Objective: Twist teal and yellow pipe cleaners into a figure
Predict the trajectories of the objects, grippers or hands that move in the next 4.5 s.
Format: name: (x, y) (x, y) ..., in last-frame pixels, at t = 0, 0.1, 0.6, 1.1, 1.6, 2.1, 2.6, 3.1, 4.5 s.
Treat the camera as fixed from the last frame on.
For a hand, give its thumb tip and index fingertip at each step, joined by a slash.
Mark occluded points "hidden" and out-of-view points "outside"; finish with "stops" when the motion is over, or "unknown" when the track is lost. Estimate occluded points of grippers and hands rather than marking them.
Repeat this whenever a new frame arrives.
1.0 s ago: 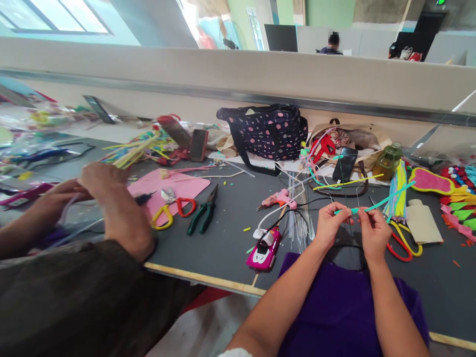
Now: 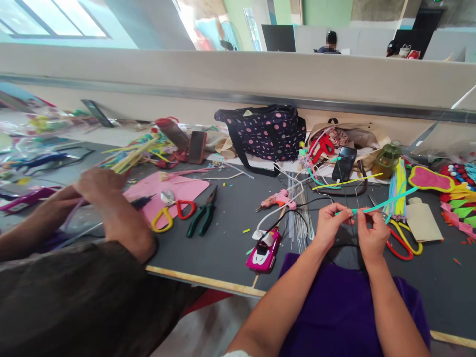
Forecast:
teal pipe cleaner twisted on thin wires: (356, 211) (356, 211) (356, 209) (357, 211) (356, 214) (354, 212) (353, 211) (346, 206) (338, 215)
right hand: (360, 212)/(360, 215) (359, 213)/(359, 215) (361, 211)/(360, 211) (360, 211)/(360, 209) (359, 214)/(358, 210) (359, 213)/(357, 211) (360, 211)/(358, 210) (351, 211)/(352, 210) (345, 213)/(346, 215)

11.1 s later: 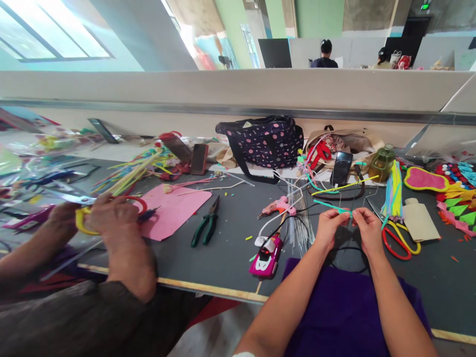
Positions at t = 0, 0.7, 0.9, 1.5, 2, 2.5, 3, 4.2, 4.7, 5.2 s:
left hand: (350, 214)/(349, 212) (349, 214)/(347, 211) (343, 209)/(343, 210) (341, 208)/(336, 202) (343, 209)/(335, 199) (340, 207)/(335, 204) (340, 207)/(332, 203) (344, 211)/(335, 202) (341, 208)/(338, 207) (340, 207)/(338, 210)

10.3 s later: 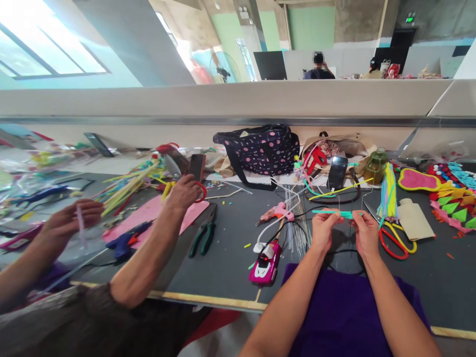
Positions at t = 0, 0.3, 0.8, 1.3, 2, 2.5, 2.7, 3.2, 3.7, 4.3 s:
right hand: (353, 213)/(353, 215) (350, 214)/(349, 215) (348, 216)/(348, 215) (349, 216)/(348, 216) (347, 216)/(347, 216) stops

